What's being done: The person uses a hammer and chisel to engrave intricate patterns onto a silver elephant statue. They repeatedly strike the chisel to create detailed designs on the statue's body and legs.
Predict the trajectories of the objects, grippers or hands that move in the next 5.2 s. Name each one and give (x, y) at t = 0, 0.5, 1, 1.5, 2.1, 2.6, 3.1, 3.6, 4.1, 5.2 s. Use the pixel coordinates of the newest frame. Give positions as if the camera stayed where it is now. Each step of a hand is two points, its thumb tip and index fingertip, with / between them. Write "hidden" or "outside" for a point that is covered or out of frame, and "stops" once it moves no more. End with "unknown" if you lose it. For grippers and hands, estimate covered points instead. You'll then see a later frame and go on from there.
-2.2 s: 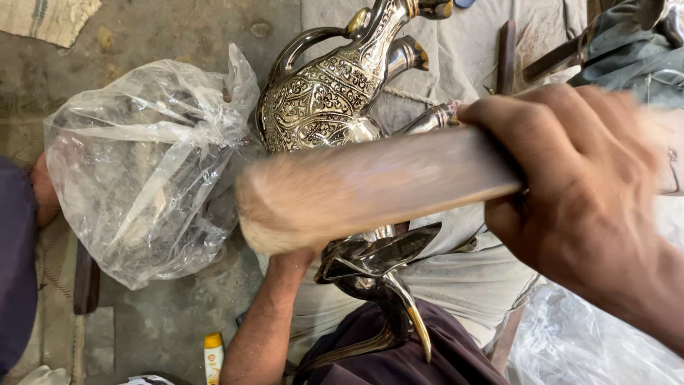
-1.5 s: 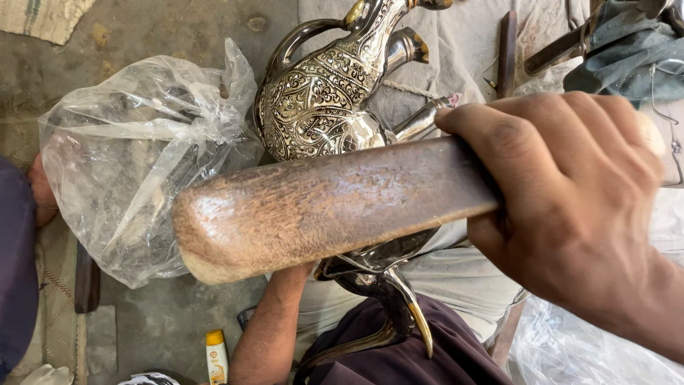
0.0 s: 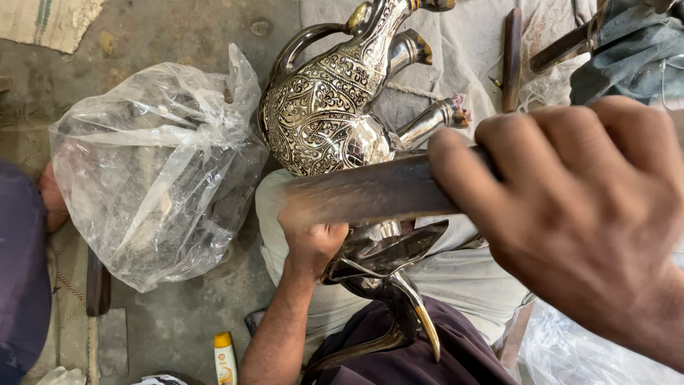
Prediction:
flat wooden mallet stick: (470, 180) (443, 215) (506, 177) (382, 245) (400, 241) (419, 242) (526, 175) (567, 178) (519, 191) (470, 221)
small engraving chisel: hidden (328, 191) (329, 195) (329, 199) (327, 203) (329, 210) (344, 193) (360, 173) (379, 152) hidden
left hand: (349, 201)/(348, 191) (356, 197)/(344, 185) (356, 201)/(346, 196) (352, 199)/(345, 188) (358, 191)/(351, 187) (357, 195)/(336, 189) (386, 213)/(368, 199) (379, 216)/(348, 197) (394, 176)/(387, 143) (412, 176)/(433, 166)
right hand: (461, 166)/(444, 124) (442, 185)/(444, 142) (454, 164)/(437, 129) (444, 188)/(437, 139) (452, 184)/(442, 151) (439, 203)/(430, 166) (422, 178)/(438, 152) (434, 176)/(445, 169) (507, 235)/(532, 221) (475, 257)/(500, 247)

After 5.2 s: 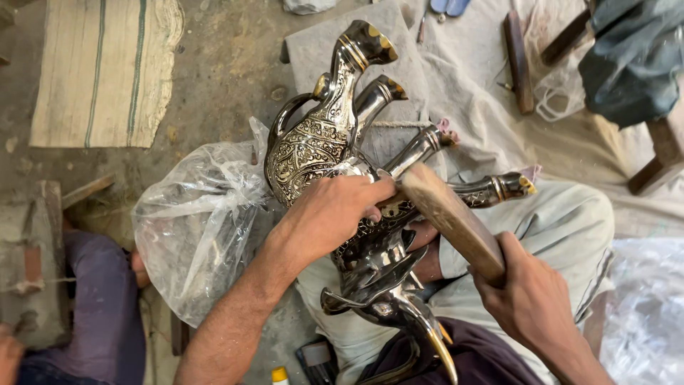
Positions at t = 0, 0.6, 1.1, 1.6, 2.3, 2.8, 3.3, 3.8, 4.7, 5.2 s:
flat wooden mallet stick: (462, 230) (575, 237) (580, 231) (576, 230) (603, 108) (350, 59) (407, 83) (425, 15) (460, 25) (438, 74)
small engraving chisel: hidden (240, 274) (244, 274) (259, 240) (303, 150) (306, 155) (313, 155) (324, 150) (326, 149) (331, 157)
left hand: (371, 199)/(389, 187) (260, 270)/(248, 262) (259, 274)/(249, 262) (276, 237)/(261, 228) (319, 154)/(300, 130) (323, 155)/(312, 152) (328, 152)/(319, 155) (339, 158)/(327, 141) (339, 157)/(329, 146) (341, 161)/(332, 145)
right hand: (472, 267)/(500, 253) (543, 249)/(550, 258) (544, 244)/(553, 246) (542, 239)/(551, 247) (541, 164)/(589, 138) (404, 91)/(392, 31) (403, 77)/(397, 60) (422, 77)/(418, 57) (446, 77)/(447, 52) (448, 74)/(432, 57)

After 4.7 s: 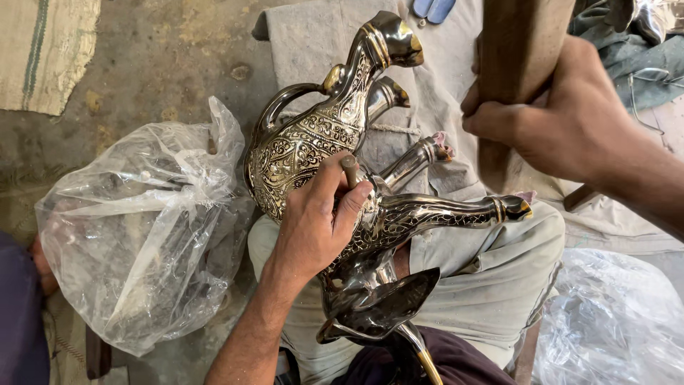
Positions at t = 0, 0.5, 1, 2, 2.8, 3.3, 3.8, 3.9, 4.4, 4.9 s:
flat wooden mallet stick: (518, 70) (486, 115) (502, 73) (539, 76) (520, 99) (480, 176) (517, 151) (513, 175) (418, 164) (443, 165)
small engraving chisel: (352, 174) (355, 183) (358, 178) (362, 182) (367, 184) (355, 187) (314, 203) (327, 214) hidden hidden
left hand: (367, 186)/(355, 171) (368, 190)/(357, 169) (370, 192)/(362, 166) (373, 197)/(365, 161) (374, 202)/(372, 173) (362, 199)/(361, 176) (340, 204)/(322, 194) (352, 214)/(334, 202) (348, 217)/(335, 216) (350, 215)/(336, 198)
right hand: (491, 119)/(495, 92) (497, 117)/(483, 96) (487, 124)/(486, 110) (492, 140)/(498, 102) (525, 169)/(522, 137) (529, 200)/(527, 163) (547, 217)/(550, 124) (565, 199)/(550, 116) (526, 181)/(482, 106) (512, 178)/(468, 118)

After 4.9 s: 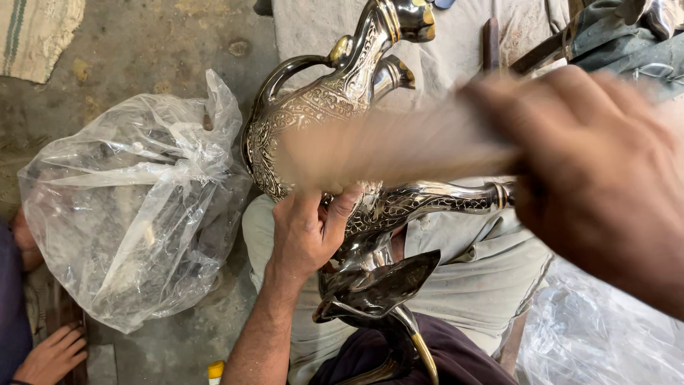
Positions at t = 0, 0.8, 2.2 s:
flat wooden mallet stick: (454, 139) (435, 130) (494, 178)
small engraving chisel: hidden (336, 187) (308, 175)
left hand: (353, 193)/(339, 175) (356, 197)/(343, 175) (340, 180)/(329, 157)
right hand: (523, 154)/(484, 89) (510, 151)/(501, 77) (553, 176)/(531, 116)

